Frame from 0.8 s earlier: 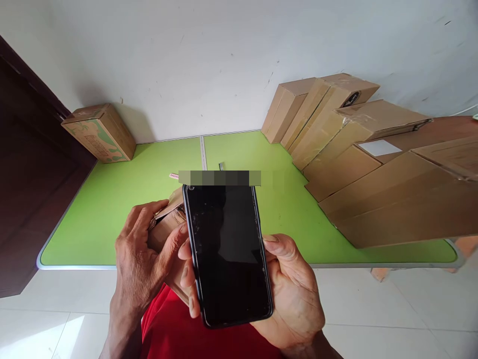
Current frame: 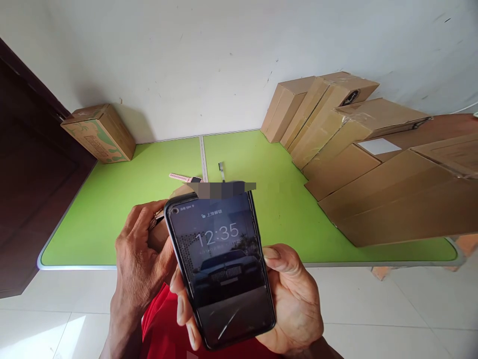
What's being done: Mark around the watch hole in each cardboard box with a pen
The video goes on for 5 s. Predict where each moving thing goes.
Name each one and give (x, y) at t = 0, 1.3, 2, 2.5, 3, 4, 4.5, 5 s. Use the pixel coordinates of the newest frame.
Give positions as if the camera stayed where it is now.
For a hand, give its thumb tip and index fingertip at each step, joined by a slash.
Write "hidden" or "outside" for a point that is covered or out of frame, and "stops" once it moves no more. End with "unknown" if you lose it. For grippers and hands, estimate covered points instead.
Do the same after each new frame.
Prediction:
black smartphone: (222, 267) (248, 215) (239, 216) (243, 225) (243, 225) (243, 225) (243, 225) hidden
small plain cardboard box: (163, 227) (192, 246) (180, 242) (167, 217) (206, 188) (302, 144) (288, 152) (288, 152)
left hand: (173, 220)/(174, 210) (179, 217)/(167, 205) (161, 215)/(157, 205) (110, 211)/(149, 196) (193, 188)/(176, 156) unknown
right hand: (261, 244)/(242, 277) (246, 205)/(249, 217) (246, 220)/(246, 222) (220, 206)/(204, 203) (264, 180)/(268, 146) (307, 159)/(320, 158) (265, 166)/(266, 159) (168, 169)/(171, 176)

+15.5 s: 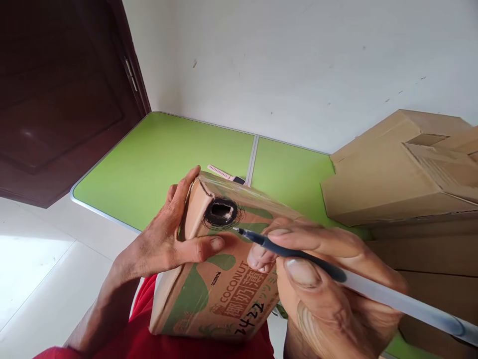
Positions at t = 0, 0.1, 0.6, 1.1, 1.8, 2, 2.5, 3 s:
black smartphone: hidden hidden hidden hidden (280, 239) (280, 239) (269, 239) (274, 232)
green-printed coconut cardboard box: (224, 269) (222, 269) (223, 270) (213, 263) (202, 255) (205, 256) (210, 259) (219, 267)
black and clear pen: (355, 282) (338, 287) (335, 292) (414, 276) (260, 188) hidden hidden hidden
left hand: (225, 240)/(198, 168) (230, 243)/(200, 168) (235, 247)/(199, 168) unknown
right hand: (286, 256)/(282, 235) (255, 256)/(255, 240) (247, 249)/(243, 234) (316, 225)/(307, 218) (242, 208)/(248, 206) (238, 217)/(244, 214) (263, 211)/(274, 216) (264, 226)/(285, 226)

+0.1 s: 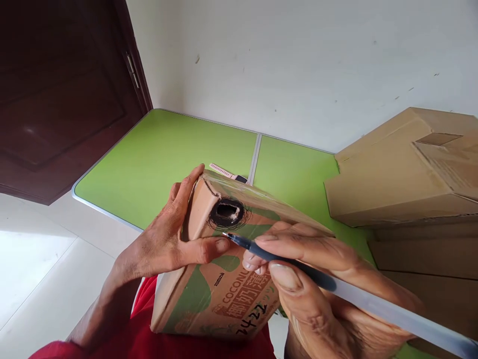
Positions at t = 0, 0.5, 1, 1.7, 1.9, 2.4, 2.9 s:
black smartphone: hidden hidden hidden (282, 239) (282, 239) (271, 239) (276, 232)
green-printed coconut cardboard box: (224, 269) (225, 271) (214, 262) (204, 254) (206, 256) (211, 259) (221, 267)
black and clear pen: (351, 293) (347, 299) (435, 284) (263, 187) hidden hidden hidden
right hand: (259, 258)/(261, 242) (251, 250)/(249, 236) (326, 227)/(316, 219) (243, 207)/(250, 205) (239, 216)/(245, 213) (265, 211)/(276, 215) (266, 225)/(287, 225)

